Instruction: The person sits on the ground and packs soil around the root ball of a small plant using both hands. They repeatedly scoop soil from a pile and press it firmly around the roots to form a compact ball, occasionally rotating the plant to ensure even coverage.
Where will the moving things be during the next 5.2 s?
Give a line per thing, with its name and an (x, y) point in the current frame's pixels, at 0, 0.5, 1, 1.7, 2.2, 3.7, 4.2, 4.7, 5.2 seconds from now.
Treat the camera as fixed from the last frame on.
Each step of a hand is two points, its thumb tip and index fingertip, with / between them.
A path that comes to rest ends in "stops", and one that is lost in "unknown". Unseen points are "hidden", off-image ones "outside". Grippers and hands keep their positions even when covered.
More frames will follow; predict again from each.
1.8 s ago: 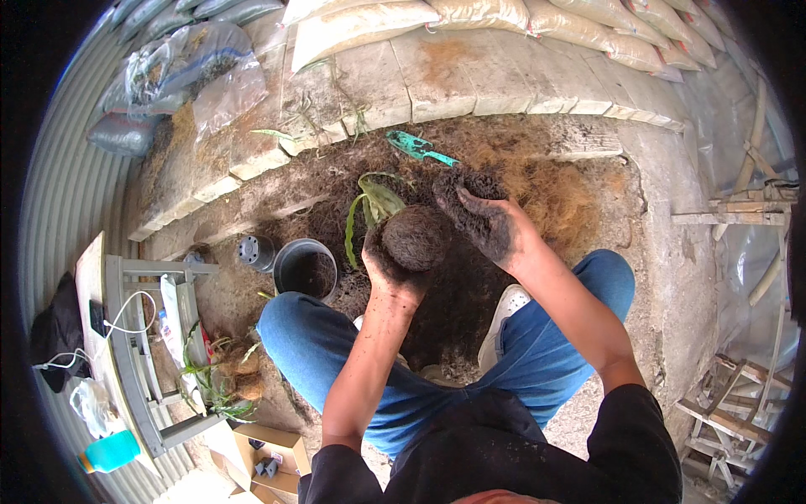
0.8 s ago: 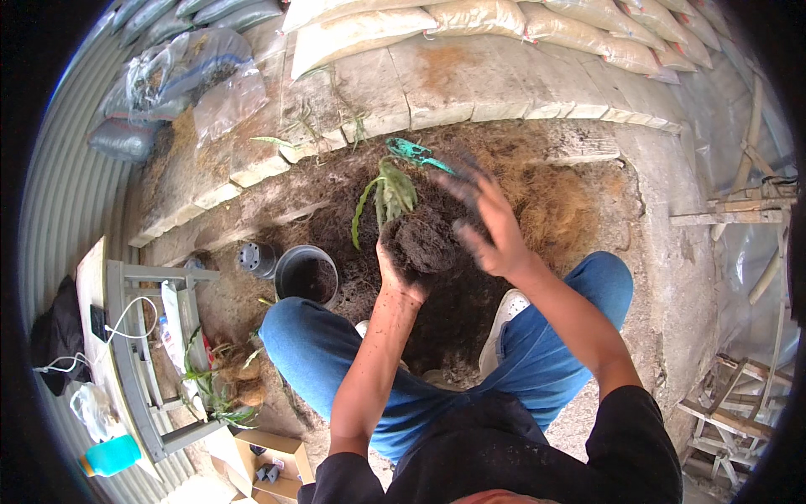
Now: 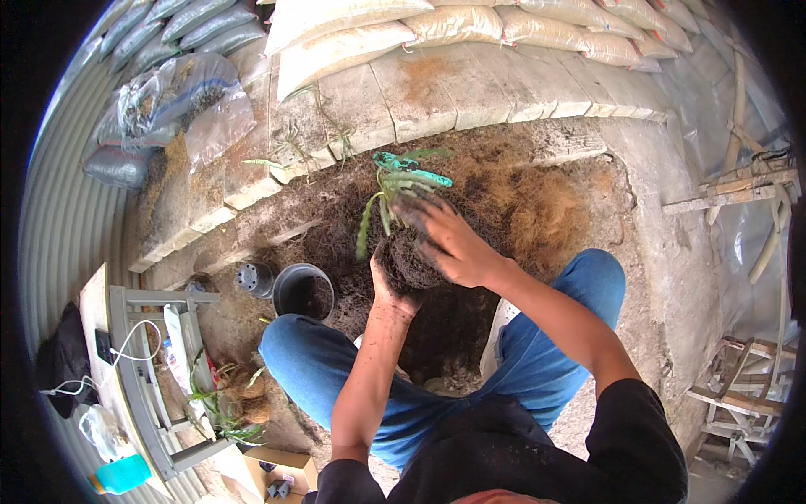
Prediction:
left hand: (389, 236)/(412, 219) (390, 237)/(407, 220) (385, 237)/(405, 218) (379, 236)/(403, 219) (377, 236)/(401, 218) (360, 241)/(385, 220) (369, 237)/(395, 220) (388, 242)/(409, 225) (388, 245)/(406, 226)
right hand: (422, 240)/(403, 205) (429, 237)/(414, 208) (436, 239)/(426, 204) (412, 263)/(409, 193) (426, 251)/(413, 189) (422, 289)/(400, 222) (427, 269)/(416, 221) (444, 235)/(427, 210) (419, 251)/(401, 224)

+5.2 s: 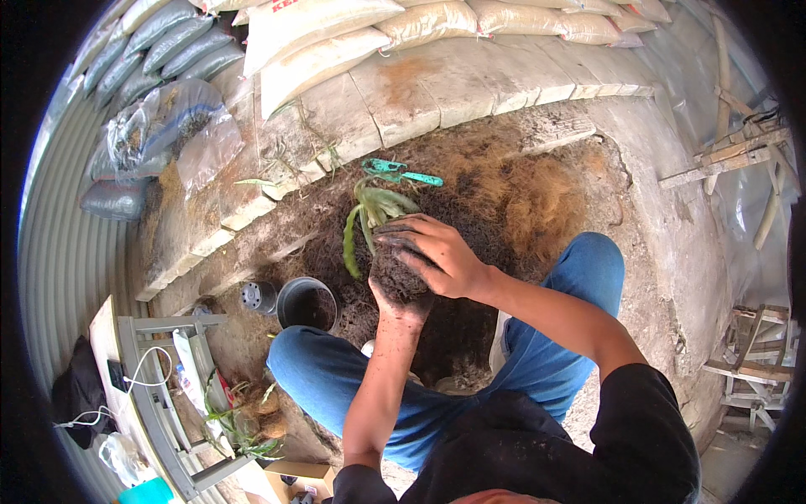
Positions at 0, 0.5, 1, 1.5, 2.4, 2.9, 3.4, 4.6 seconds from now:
small leafy plant with soil root ball: (402, 266) (420, 250) (428, 254) (409, 249) (429, 255) (407, 242) (434, 255) (418, 240)
left hand: (380, 251)/(396, 230) (352, 236)/(369, 214) (440, 253)/(434, 227) (360, 241)/(384, 219) (413, 252)/(414, 223) (365, 243)/(387, 218) (431, 254)/(423, 229) (354, 232)/(374, 200)
right hand: (408, 254)/(389, 229) (423, 211)/(402, 222) (435, 215)/(416, 225) (432, 208)/(412, 211) (433, 218)/(413, 222) (440, 194)/(406, 211) (446, 198)/(414, 213) (450, 176)/(410, 198)

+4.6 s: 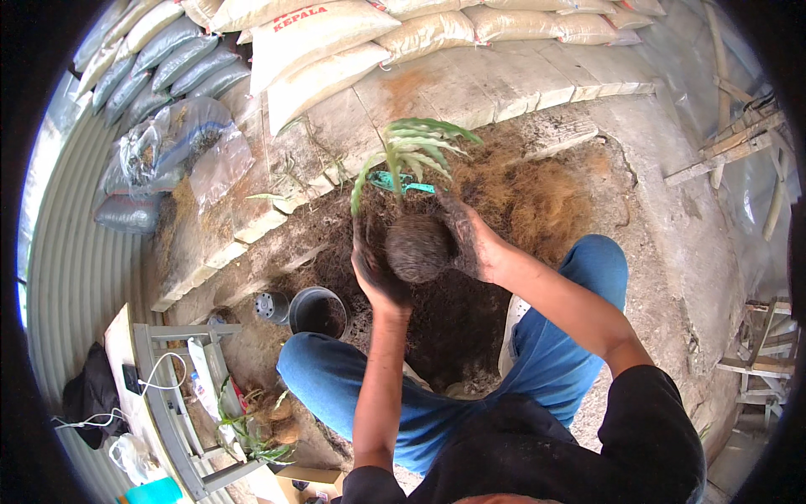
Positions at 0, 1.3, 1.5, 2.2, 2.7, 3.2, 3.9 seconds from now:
small leafy plant with soil root ball: (417, 247) (333, 284) (318, 296) (316, 299) (319, 304) (320, 304) (323, 299)
left hand: (356, 241)/(375, 211) (303, 282)/(318, 255) (293, 295)/(307, 270) (337, 294)/(323, 277) (345, 299)/(329, 280) (348, 300)/(333, 280) (349, 290)/(338, 276)
right hand: (444, 184)/(409, 207) (452, 252)/(473, 238) (452, 299)/(465, 271) (423, 294)/(423, 273) (419, 260)/(420, 256) (439, 263)/(452, 239) (431, 331)/(421, 313)

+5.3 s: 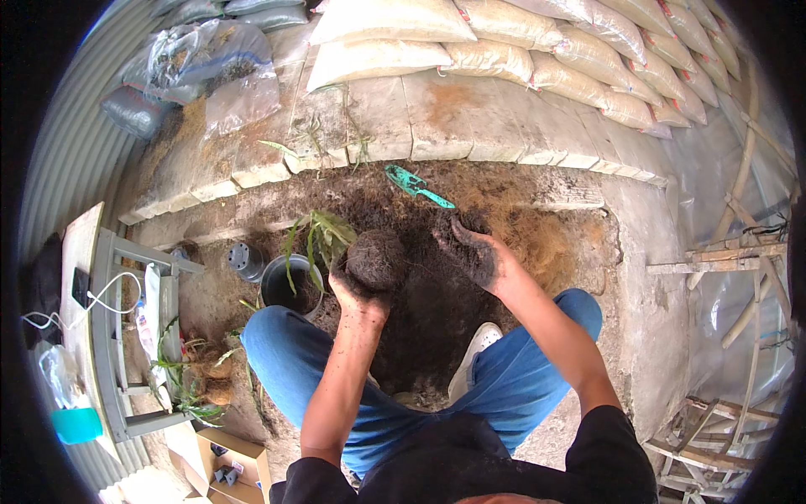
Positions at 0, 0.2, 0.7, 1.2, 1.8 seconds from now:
small leafy plant with soil root ball: (374, 258) (390, 261) (400, 263) (408, 268) (438, 266)
left hand: (339, 247)/(364, 232) (361, 246)/(387, 234) (361, 252)/(390, 238) (377, 255)/(404, 242) (386, 249)/(403, 232)
right hand: (462, 227)/(448, 221) (468, 226)/(449, 222) (473, 228)/(454, 219) (413, 278)/(412, 243) (460, 224)/(422, 237)

